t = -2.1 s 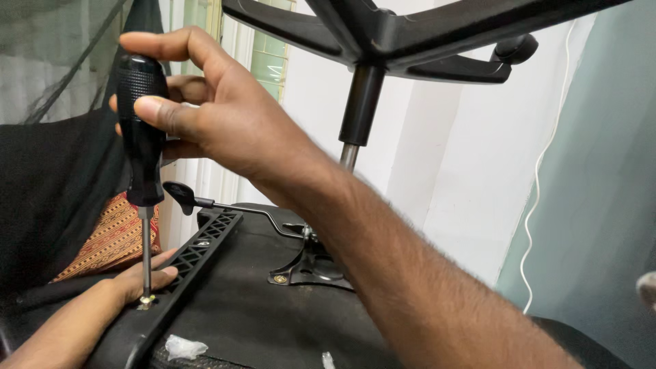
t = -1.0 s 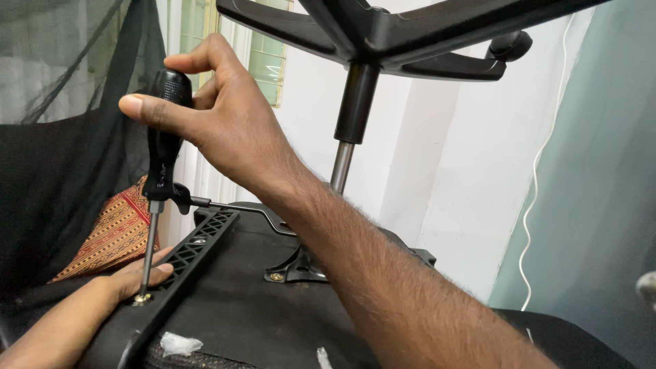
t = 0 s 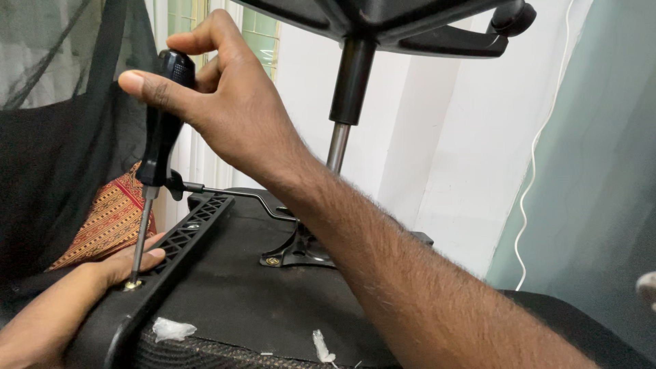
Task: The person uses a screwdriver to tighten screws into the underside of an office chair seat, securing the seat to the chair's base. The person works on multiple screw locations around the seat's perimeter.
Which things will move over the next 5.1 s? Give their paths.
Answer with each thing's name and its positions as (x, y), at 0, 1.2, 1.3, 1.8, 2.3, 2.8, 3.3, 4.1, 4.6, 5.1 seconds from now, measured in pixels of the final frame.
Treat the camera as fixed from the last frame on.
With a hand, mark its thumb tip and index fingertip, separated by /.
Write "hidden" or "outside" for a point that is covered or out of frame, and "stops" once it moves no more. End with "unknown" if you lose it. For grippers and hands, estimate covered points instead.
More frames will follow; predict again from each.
black-handled screwdriver: (156, 160) (144, 147) (152, 156) (146, 159) (145, 153) (135, 152) (128, 149) (136, 144) (133, 147) (142, 147)
left hand: (179, 252)/(186, 230) (165, 247)/(176, 233) (165, 248)/(175, 233) (163, 252)/(172, 234) (163, 247)/(175, 230) (163, 245)/(174, 229) (159, 259)/(170, 246) (161, 252)/(180, 237) (161, 253)/(175, 241) (161, 252)/(171, 245)
right hand: (146, 93)/(183, 53) (117, 59)/(143, 21) (122, 74)/(160, 34) (132, 92)/(154, 39) (132, 77)/(154, 33) (113, 73)/(139, 28) (99, 66)/(125, 25) (112, 59)/(136, 22) (112, 78)/(140, 33) (151, 72)/(149, 31)

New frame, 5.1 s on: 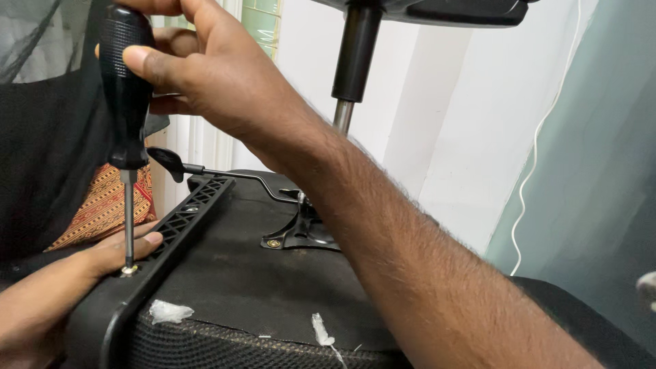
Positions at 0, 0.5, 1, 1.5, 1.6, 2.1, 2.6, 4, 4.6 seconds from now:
black-handled screwdriver: (127, 131) (127, 132) (154, 146) (130, 137) (136, 138) (119, 131) (130, 134) (114, 139) (115, 137)
left hand: (153, 242)/(163, 235) (91, 76)/(140, 96) (129, 7)/(201, 98) outside/(170, 79) outside/(171, 83) (59, 2)/(145, 86) outside/(147, 77) outside/(161, 75) outside/(136, 71)
right hand: (134, 49)/(132, 5) (104, 55)/outside (170, 59)/(157, 24) (118, 49)/(140, 13) (118, 48)/(138, 14) (119, 42)/outside (94, 35)/outside (87, 30)/outside (93, 31)/outside

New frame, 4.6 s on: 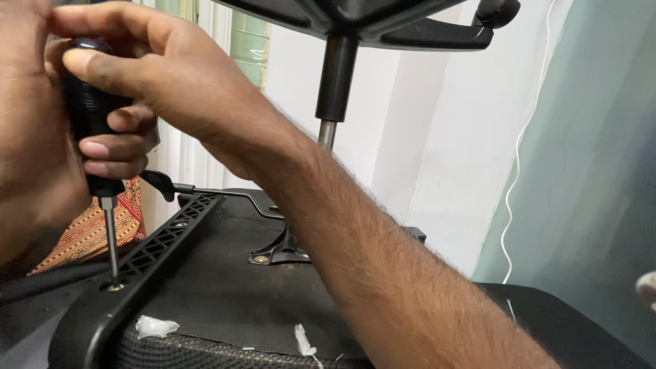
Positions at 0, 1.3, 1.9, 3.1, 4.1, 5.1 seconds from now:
left hand: (59, 15)/(121, 93) (75, 25)/(139, 88) (71, 33)/(129, 103) (90, 20)/(145, 77) (86, 15)/(140, 81) (86, 20)/(137, 87)
right hand: (78, 59)/(61, 25) (92, 62)/(100, 33) (74, 92)/(102, 57) (72, 68)/(74, 37) (72, 78)/(105, 45) (100, 79)/(108, 34)

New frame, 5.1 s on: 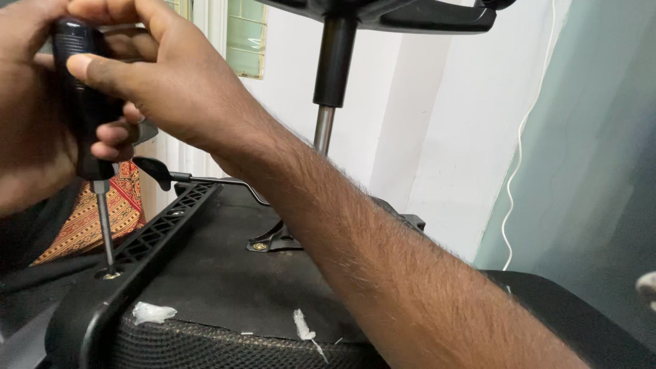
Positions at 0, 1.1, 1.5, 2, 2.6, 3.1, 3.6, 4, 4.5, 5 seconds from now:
left hand: (76, 5)/(132, 76) (68, 2)/(136, 69) (70, 14)/(135, 71) (75, 21)/(127, 80) (74, 3)/(119, 71) (32, 22)/(110, 66) (54, 17)/(124, 62) (78, 16)/(128, 74) (65, 22)/(127, 68) (75, 31)/(142, 77)
right hand: (92, 66)/(101, 20) (69, 69)/(97, 35) (91, 60)/(100, 11) (48, 58)/(77, 9) (53, 64)/(88, 30) (52, 59)/(67, 12) (88, 67)/(95, 10) (60, 68)/(104, 27) (64, 70)/(68, 81) (90, 59)/(102, 22)

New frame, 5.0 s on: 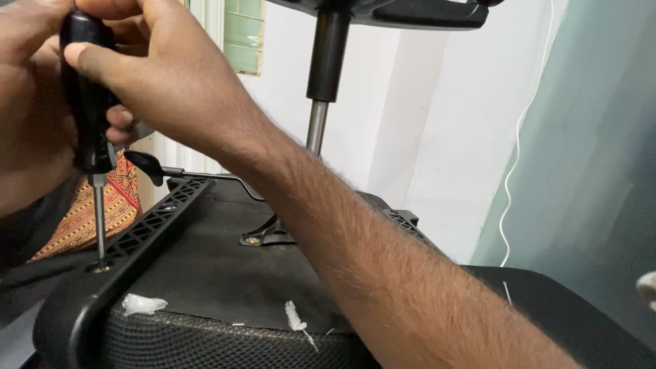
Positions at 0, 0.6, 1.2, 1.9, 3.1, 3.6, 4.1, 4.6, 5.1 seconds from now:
black-handled screwdriver: (93, 134) (100, 141) (90, 146) (79, 138) (93, 139) (90, 139) (92, 139) (99, 143) (77, 134)
left hand: (73, 25)/(140, 72) (84, 3)/(152, 59) (81, 14)/(138, 74) (63, 1)/(125, 64) (72, 14)/(142, 76) (74, 24)/(142, 65) (81, 14)/(144, 97) outside/(137, 87) (68, 11)/(120, 70)
right hand: (88, 53)/(100, 16) (69, 57)/(93, 16) (65, 69)/(91, 16) (71, 72)/(86, 39) (64, 73)/(92, 10) (90, 73)/(96, 4) (94, 69)/(91, 14) (76, 74)/(105, 15) (62, 54)/(64, 7)

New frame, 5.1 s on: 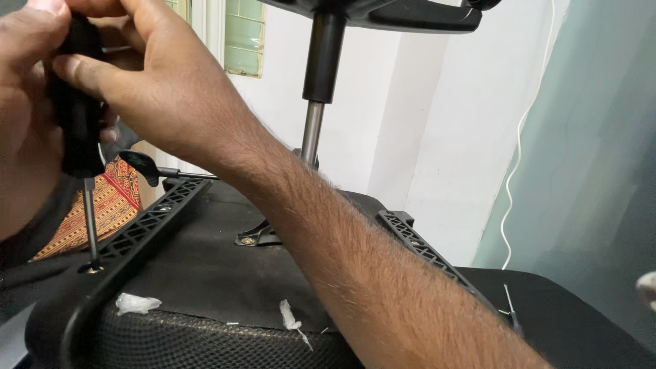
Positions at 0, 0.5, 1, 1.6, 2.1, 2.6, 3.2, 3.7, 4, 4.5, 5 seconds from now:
left hand: (74, 17)/(124, 74) (65, 15)/(131, 84) (54, 26)/(116, 78) (59, 34)/(107, 81) (56, 8)/(128, 70) (53, 32)/(115, 79) (73, 27)/(125, 69) outside/(139, 72) (57, 22)/(122, 77) (48, 18)/(128, 71) (30, 21)/(114, 85)
right hand: (68, 58)/(70, 13) (68, 68)/(92, 28) (55, 59)/(73, 72) (43, 58)/(62, 12) (40, 66)/(71, 19) (63, 67)/(74, 70) (63, 64)/(57, 56) (43, 56)/(89, 17) (79, 66)/(96, 20) (66, 69)/(75, 11) (65, 61)/(70, 5)

